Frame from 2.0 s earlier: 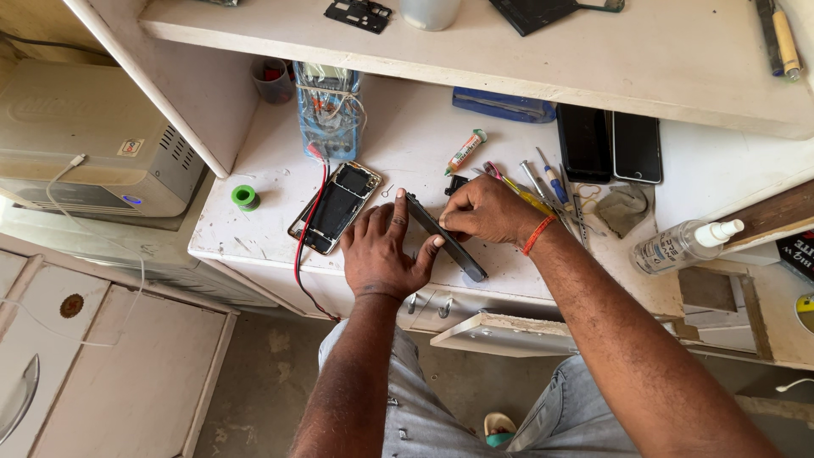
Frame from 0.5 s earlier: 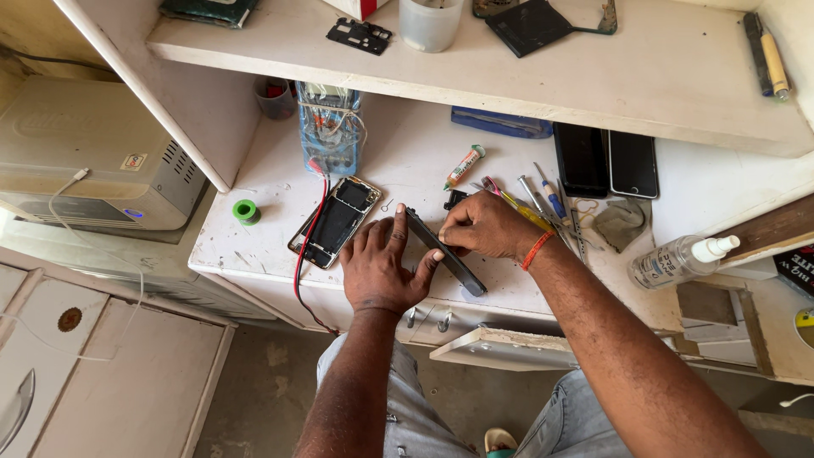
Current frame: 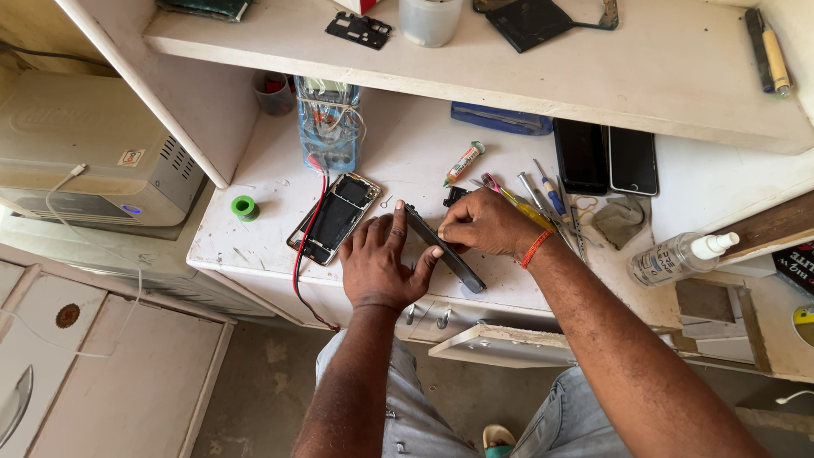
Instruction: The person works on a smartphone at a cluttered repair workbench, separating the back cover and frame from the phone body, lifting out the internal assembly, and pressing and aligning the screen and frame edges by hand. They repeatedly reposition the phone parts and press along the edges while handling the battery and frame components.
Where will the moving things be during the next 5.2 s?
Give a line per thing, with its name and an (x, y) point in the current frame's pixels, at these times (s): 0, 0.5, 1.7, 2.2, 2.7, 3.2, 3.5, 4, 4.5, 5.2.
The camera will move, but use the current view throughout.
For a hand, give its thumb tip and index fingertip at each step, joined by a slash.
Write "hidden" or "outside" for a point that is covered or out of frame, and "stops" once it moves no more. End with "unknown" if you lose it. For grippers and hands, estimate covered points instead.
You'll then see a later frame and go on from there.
black smartphone with its back cover off: (445, 248) (444, 248) (444, 247) (445, 247) (445, 248) (449, 245) (449, 244) (448, 244) (443, 225) (438, 222)
left hand: (442, 250)/(399, 202) (441, 249)/(398, 202) (441, 249)/(398, 203) (441, 250)/(398, 202) (440, 248)/(399, 201) (446, 252)/(403, 203) (448, 253)/(404, 206) (444, 252)/(404, 206) (444, 249)/(399, 213) (441, 249)/(408, 220)
right hand: (444, 234)/(446, 240) (444, 233)/(446, 241) (445, 233)/(447, 239) (445, 232)/(447, 240) (445, 234)/(446, 239) (461, 232)/(448, 231) (457, 232)/(446, 231) (446, 245)/(450, 237) (456, 228)/(449, 222) (454, 227)/(445, 212)

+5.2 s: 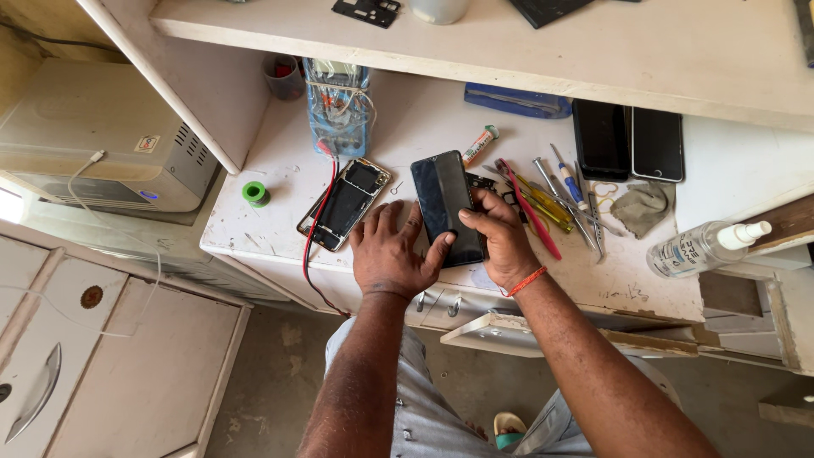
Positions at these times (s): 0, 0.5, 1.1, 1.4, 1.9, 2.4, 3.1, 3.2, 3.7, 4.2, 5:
left hand: (452, 237)/(419, 207) (449, 239)/(420, 215) (424, 225)/(415, 196) (424, 230)/(415, 215) stops

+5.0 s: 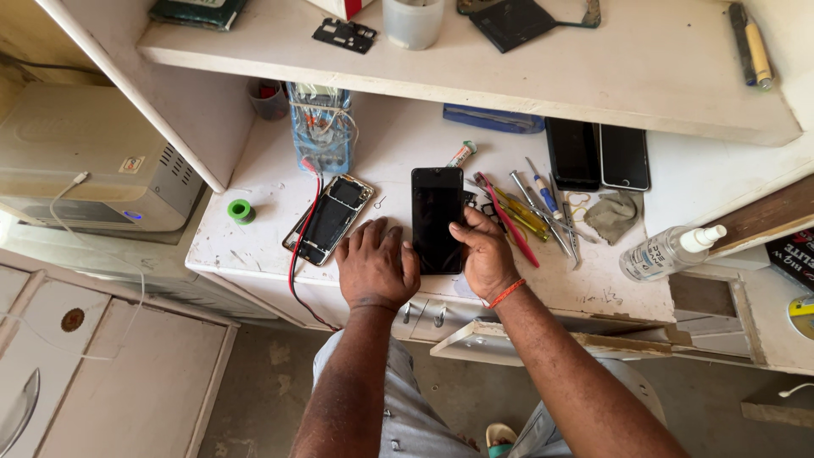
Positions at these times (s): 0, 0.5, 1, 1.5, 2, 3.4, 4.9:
black smartphone with its back cover off: (438, 221) (437, 223) (429, 229) (425, 235) (429, 233) (432, 229) (419, 229)
left hand: (406, 246)/(399, 230) (408, 247)/(396, 230) (410, 247)/(396, 227) (409, 247)/(397, 228) (412, 245)/(401, 227) (413, 241)/(400, 218) (409, 192)/(416, 176)
right hand: (454, 226)/(444, 207) (452, 226)/(442, 206) (440, 232)/(432, 223) (437, 235)/(434, 229) (441, 234)/(433, 226) (448, 232)/(442, 228) (428, 233)/(424, 213)

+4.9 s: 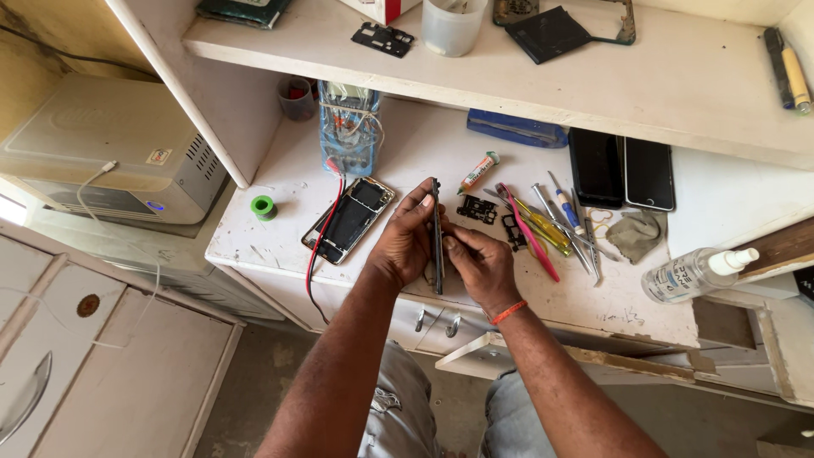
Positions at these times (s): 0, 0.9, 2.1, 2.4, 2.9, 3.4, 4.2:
black smartphone with its back cover off: (436, 237) (418, 238) (438, 240) stops
left hand: (429, 199)/(436, 184) (395, 200)/(421, 182) (425, 204)/(424, 204) (428, 205)/(428, 204) stops
right hand: (446, 241)/(443, 220) (431, 282)/(430, 250) (450, 235)/(451, 233) (451, 231)/(449, 232) stops

